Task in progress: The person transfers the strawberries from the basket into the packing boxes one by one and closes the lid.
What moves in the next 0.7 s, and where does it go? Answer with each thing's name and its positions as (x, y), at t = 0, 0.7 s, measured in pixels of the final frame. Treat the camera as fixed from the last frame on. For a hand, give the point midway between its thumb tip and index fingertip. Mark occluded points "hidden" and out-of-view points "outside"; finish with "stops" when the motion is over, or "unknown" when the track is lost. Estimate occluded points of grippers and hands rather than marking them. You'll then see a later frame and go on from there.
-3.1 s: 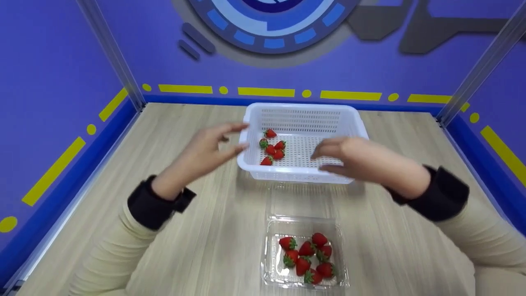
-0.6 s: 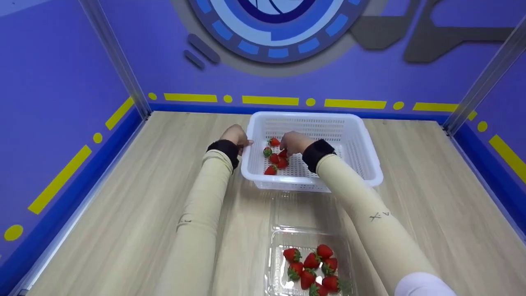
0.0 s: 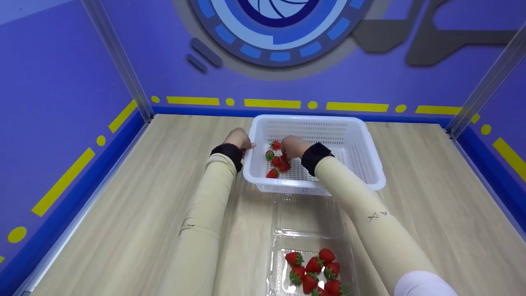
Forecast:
red strawberry: (285, 157) (298, 133)
left hand: (255, 150) (256, 135)
right hand: (290, 162) (304, 138)

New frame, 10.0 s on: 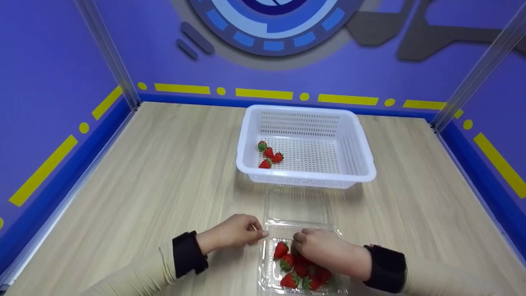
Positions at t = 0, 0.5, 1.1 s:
left hand: (267, 238) (246, 156) (248, 142)
right hand: (306, 247) (298, 203) (287, 117)

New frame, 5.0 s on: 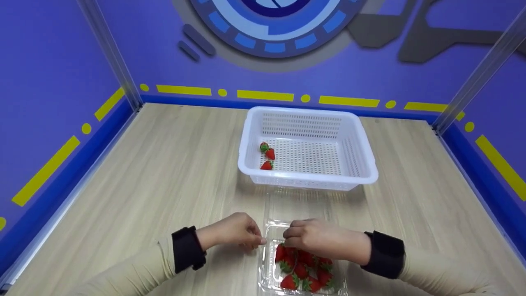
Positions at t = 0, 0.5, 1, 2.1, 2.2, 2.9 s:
left hand: (265, 245) (267, 248) (267, 248) (265, 225) (263, 209) (251, 96)
right hand: (293, 245) (296, 248) (295, 248) (302, 239) (304, 223) (296, 98)

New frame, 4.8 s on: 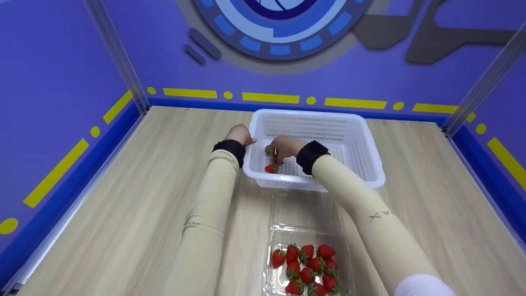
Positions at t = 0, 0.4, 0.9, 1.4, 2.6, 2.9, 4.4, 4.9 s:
red strawberry: (275, 155) (279, 150) (301, 144) (310, 179) (316, 257) (312, 261) (305, 259) (306, 258)
left hand: (255, 143) (256, 145) (256, 143) (262, 134) (274, 247) (274, 249) (275, 247) (267, 228)
right hand: (280, 163) (282, 156) (301, 151) (310, 186) (320, 255) (317, 258) (308, 264) (307, 255)

